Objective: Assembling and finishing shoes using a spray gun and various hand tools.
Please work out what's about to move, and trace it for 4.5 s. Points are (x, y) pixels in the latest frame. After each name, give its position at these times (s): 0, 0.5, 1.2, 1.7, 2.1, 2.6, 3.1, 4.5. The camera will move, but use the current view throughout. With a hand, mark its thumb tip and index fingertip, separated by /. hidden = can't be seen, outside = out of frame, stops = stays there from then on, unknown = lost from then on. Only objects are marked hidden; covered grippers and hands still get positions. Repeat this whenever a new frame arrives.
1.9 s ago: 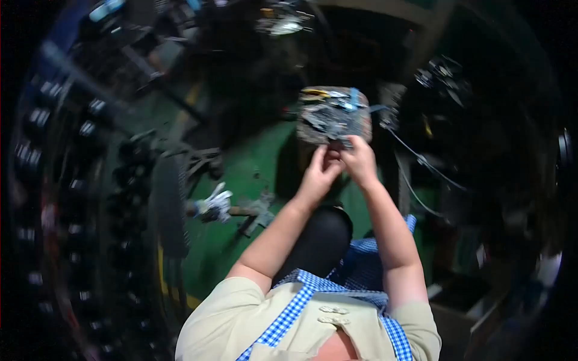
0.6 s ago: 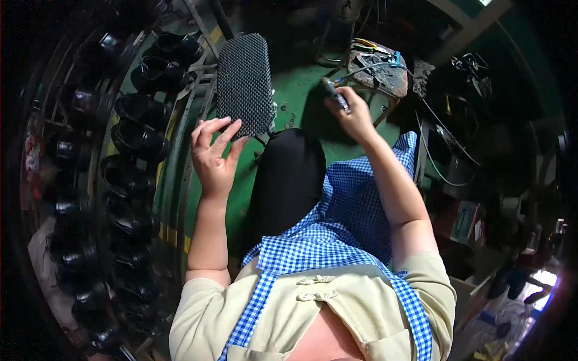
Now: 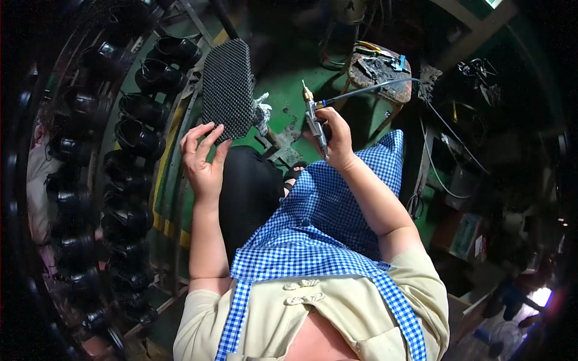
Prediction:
silver spray gun with blue hose: (314, 122) (285, 125) (301, 133) (222, 133) (276, 139) (290, 142) (316, 100) (285, 98)
left hand: (229, 140)/(221, 126) (231, 138)/(225, 124) (231, 170)/(223, 154) (195, 183)/(196, 156) (206, 190)/(196, 175) (177, 208)/(162, 197) (132, 246)/(131, 239) (179, 251)/(146, 247)
right hand: (307, 129)/(315, 112) (280, 130)/(287, 120) (297, 144)/(307, 126) (234, 153)/(239, 121) (288, 148)/(288, 136) (289, 146)/(287, 130) (307, 109)/(311, 91) (272, 115)/(281, 101)

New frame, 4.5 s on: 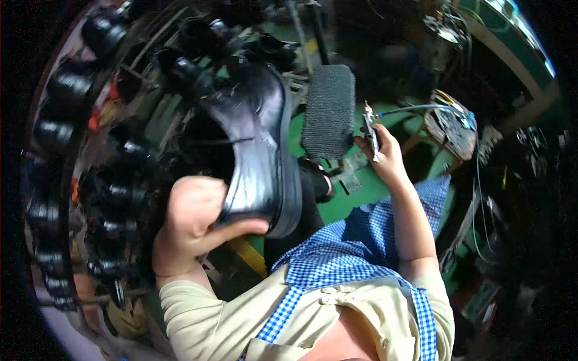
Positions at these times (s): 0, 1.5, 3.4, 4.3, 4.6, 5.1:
silver spray gun with blue hose: (371, 131) (384, 151) (387, 166) (387, 141) (386, 145) (383, 144)
black leather shoe: (256, 149) (311, 103) (313, 104) (312, 91) stops
left hand: (265, 228)/(235, 215) (309, 156)/(334, 149) (320, 158)/(348, 147) (378, 170)/(385, 177) (377, 166)/(387, 178) (371, 169)/(380, 178)
right hand: (357, 142)/(366, 133) (377, 160)/(379, 155) (382, 175)/(391, 158) (382, 150)/(394, 136) (386, 155)/(396, 139) (382, 154)/(391, 140)

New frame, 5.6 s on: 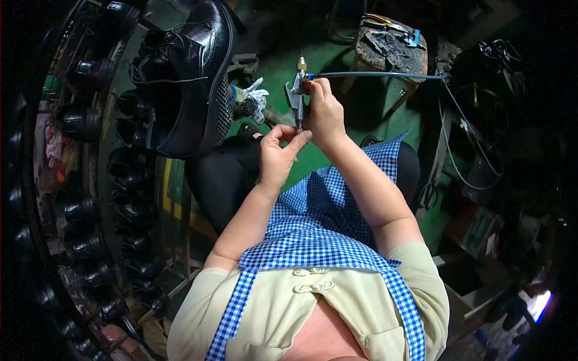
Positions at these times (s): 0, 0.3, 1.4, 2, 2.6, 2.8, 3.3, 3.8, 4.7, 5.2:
silver spray gun with blue hose: (297, 94) (298, 94) (321, 120) (300, 148) (321, 109) (324, 106) (312, 113) (318, 120) (295, 118) (336, 115)
translucent white hose: (459, 171) (459, 171) (459, 171) (459, 171) (459, 171) (459, 171) (459, 171) (459, 171) (441, 188) (473, 190)
left hand: (303, 131)/(303, 131) (294, 130)/(308, 136) (289, 122)/(282, 106) (322, 127)/(311, 125) (332, 94)/(323, 86) (328, 93)/(321, 87) (310, 100)/(307, 100) (314, 105)/(309, 106) (297, 106)/(295, 105) (383, 98)/(381, 101)
right hand: (306, 106)/(308, 87) (303, 107)/(309, 86) (318, 132)/(322, 110) (315, 159)/(318, 141) (350, 134)/(358, 109) (397, 123)/(402, 116) (431, 114)/(433, 109) (435, 150)/(437, 142) (451, 195)/(452, 202) (488, 193)/(485, 191)

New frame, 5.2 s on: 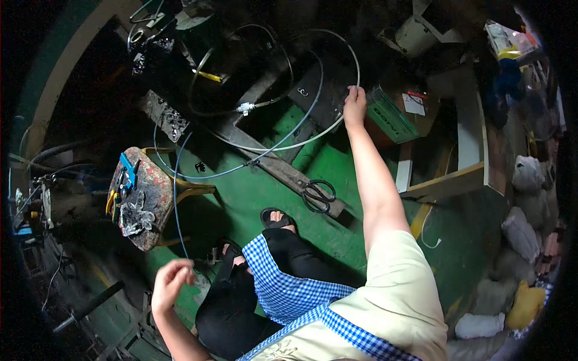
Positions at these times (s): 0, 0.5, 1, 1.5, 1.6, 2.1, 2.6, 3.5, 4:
translucent white hose: (339, 122) (374, 132) (234, 184) (183, 240) (211, 240) (222, 217) (227, 218) (226, 209) (226, 207)
left hand: (187, 270)/(192, 266) (245, 43)/(267, 53) (182, 157)/(207, 149) (223, 211)/(219, 198) (218, 233)/(220, 217) (137, 239)/(137, 233) (142, 217)/(141, 212) (123, 196)/(123, 190) (136, 186)/(129, 178)
right hand: (351, 88)/(348, 89) (352, 156)/(352, 152) (308, 214)/(308, 194) (133, 202)/(127, 197) (150, 205)/(142, 200) (172, 209)/(168, 202) (172, 210)/(164, 205) (173, 204)/(169, 203) (173, 207)/(170, 203)

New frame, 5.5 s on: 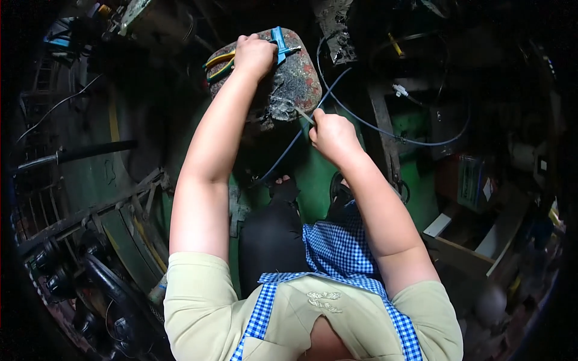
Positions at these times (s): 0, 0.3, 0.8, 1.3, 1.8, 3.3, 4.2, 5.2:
translucent white hose: (305, 116) (316, 109) (362, 149) (307, 127) (344, 169) (277, 152) (290, 166) (278, 147)
blue spray gun: (280, 48) (280, 48) (255, 38) (157, 116) (210, 162) (232, 164) (264, 155) (268, 161)
left hand: (274, 57)/(271, 53) (245, 57)/(247, 47) (251, 45)/(245, 41) (125, 123)/(133, 104) (175, 142)/(197, 119) (226, 149)/(238, 133) (263, 150)/(273, 157) (257, 134)/(270, 138)
right hand: (316, 128)/(320, 123) (327, 117)/(330, 115) (342, 90)/(337, 82) (299, 94)/(294, 85) (320, 96)/(311, 84) (304, 162)/(297, 151) (298, 173)/(302, 169) (287, 145)/(291, 139)

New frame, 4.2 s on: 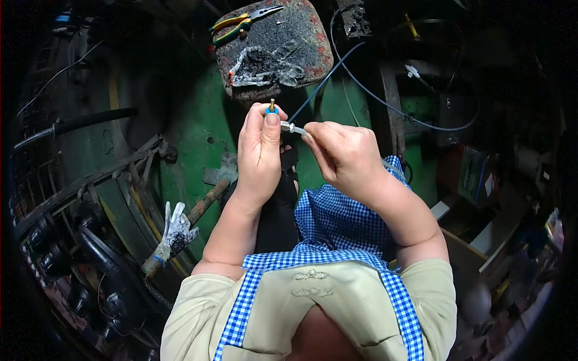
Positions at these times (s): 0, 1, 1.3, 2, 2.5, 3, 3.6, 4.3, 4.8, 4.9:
translucent white hose: (299, 130) (287, 110) (380, 128) (408, 122) (443, 97) (443, 95) (444, 92) (443, 94) (440, 91) (439, 91)
blue spray gun: (273, 116) (275, 124) (267, 124) (268, 110) (331, 78) (343, 75) (359, 72) stops
left hand: (273, 110)/(282, 119) (265, 95)/(279, 101) (249, 92)/(264, 92) (243, 80)/(260, 77) (264, 44)/(273, 46) (277, 22)/(276, 23) (270, 22)/(265, 21) (267, 25)/(261, 23) (235, 22)/(235, 20) (237, 26)/(240, 23)
right hand: (307, 138)/(312, 134) (297, 109)/(301, 103) (302, 137)/(292, 122) (287, 125)/(284, 108) (326, 91)/(333, 70) unknown

